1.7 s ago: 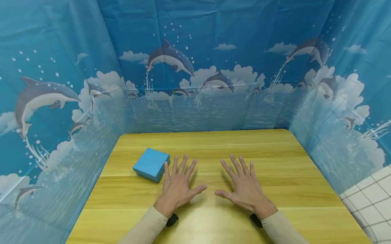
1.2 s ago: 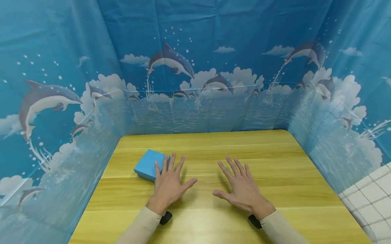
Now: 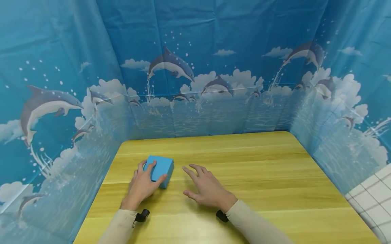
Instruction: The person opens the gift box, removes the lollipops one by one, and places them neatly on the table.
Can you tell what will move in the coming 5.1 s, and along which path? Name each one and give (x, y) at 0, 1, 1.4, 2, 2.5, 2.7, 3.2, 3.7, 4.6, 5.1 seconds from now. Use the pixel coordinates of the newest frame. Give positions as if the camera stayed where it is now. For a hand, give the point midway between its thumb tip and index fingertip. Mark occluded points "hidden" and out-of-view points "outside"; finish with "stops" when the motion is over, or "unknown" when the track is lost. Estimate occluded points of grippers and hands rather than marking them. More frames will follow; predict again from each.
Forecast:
blue gift box lid: (158, 169) (173, 174) (180, 174) (194, 176) (205, 176) (208, 176) (211, 176) (210, 175) (210, 173) (208, 168)
blue gift box base: (159, 176) (174, 180) (181, 180) (194, 182) (205, 182) (209, 182) stops
left hand: (166, 166) (178, 173) (186, 175) (199, 178) (208, 179) (211, 179) (209, 178) (207, 177) (206, 174) (203, 169)
right hand: (189, 179) (185, 179) (193, 181) (209, 183) (219, 183) (223, 182) (227, 177) (226, 176) (226, 174) (225, 168)

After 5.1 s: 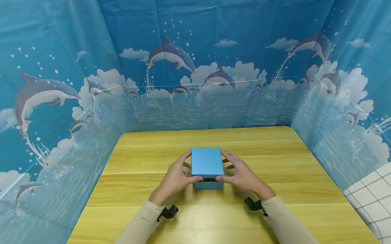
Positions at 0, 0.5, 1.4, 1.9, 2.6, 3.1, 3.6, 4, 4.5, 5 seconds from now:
blue gift box lid: (207, 162) (205, 158) (194, 153) (189, 152) (181, 152) (177, 153) (172, 157) (168, 161) (169, 162) (166, 165)
left hand: (202, 163) (200, 159) (190, 154) (184, 151) (175, 150) (170, 151) (166, 155) (165, 158) (164, 164) (163, 170)
right hand: (224, 163) (222, 159) (212, 153) (208, 152) (200, 154) (197, 156) (193, 157) (189, 161) (187, 165) (182, 172)

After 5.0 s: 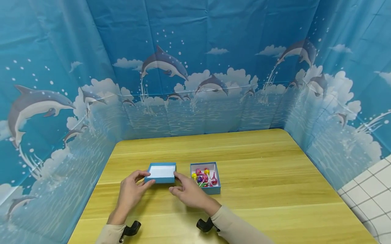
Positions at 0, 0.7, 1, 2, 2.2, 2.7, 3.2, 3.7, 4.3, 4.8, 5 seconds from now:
left hand: (158, 177) (158, 184) (160, 183) (187, 179) (191, 178) (202, 175) stops
right hand: (177, 179) (175, 186) (174, 186) (190, 175) (195, 173) (201, 172) (200, 173) (200, 178) stops

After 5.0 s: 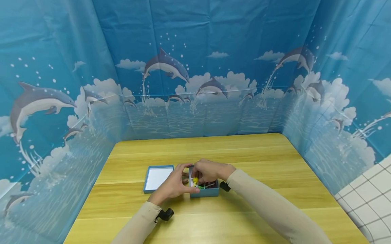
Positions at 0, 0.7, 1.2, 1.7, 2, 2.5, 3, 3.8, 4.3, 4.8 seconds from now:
yellow lollipop: (195, 180) (196, 180) (195, 177) (195, 175) (196, 174) (199, 170) (200, 165) (207, 162) (211, 161) (214, 162)
right hand: (201, 182) (201, 180) (200, 178) (200, 176) (200, 175) (202, 171) (204, 166) (208, 164) (213, 163) (216, 164)

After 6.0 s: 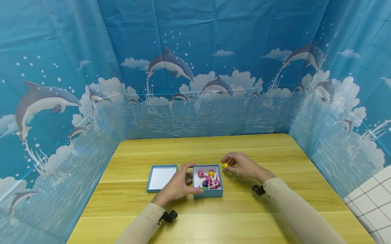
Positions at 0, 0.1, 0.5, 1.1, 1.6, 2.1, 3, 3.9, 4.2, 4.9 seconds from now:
right hand: (229, 166) (230, 167) (231, 168) (231, 170) (231, 170) (230, 170) (222, 164) (211, 172) (209, 174) (204, 179)

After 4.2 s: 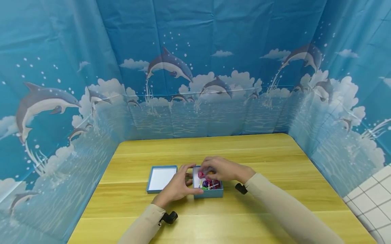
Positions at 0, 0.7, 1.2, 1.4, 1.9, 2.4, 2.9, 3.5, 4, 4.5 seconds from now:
pink lollipop: (200, 175) (200, 175) (200, 177) (199, 177) (198, 177) (198, 175) (199, 172) (206, 167) (208, 163) (214, 162)
right hand: (208, 174) (204, 179) (204, 182) (203, 183) (204, 183) (203, 182) (203, 173) (211, 168) (212, 164) (217, 163)

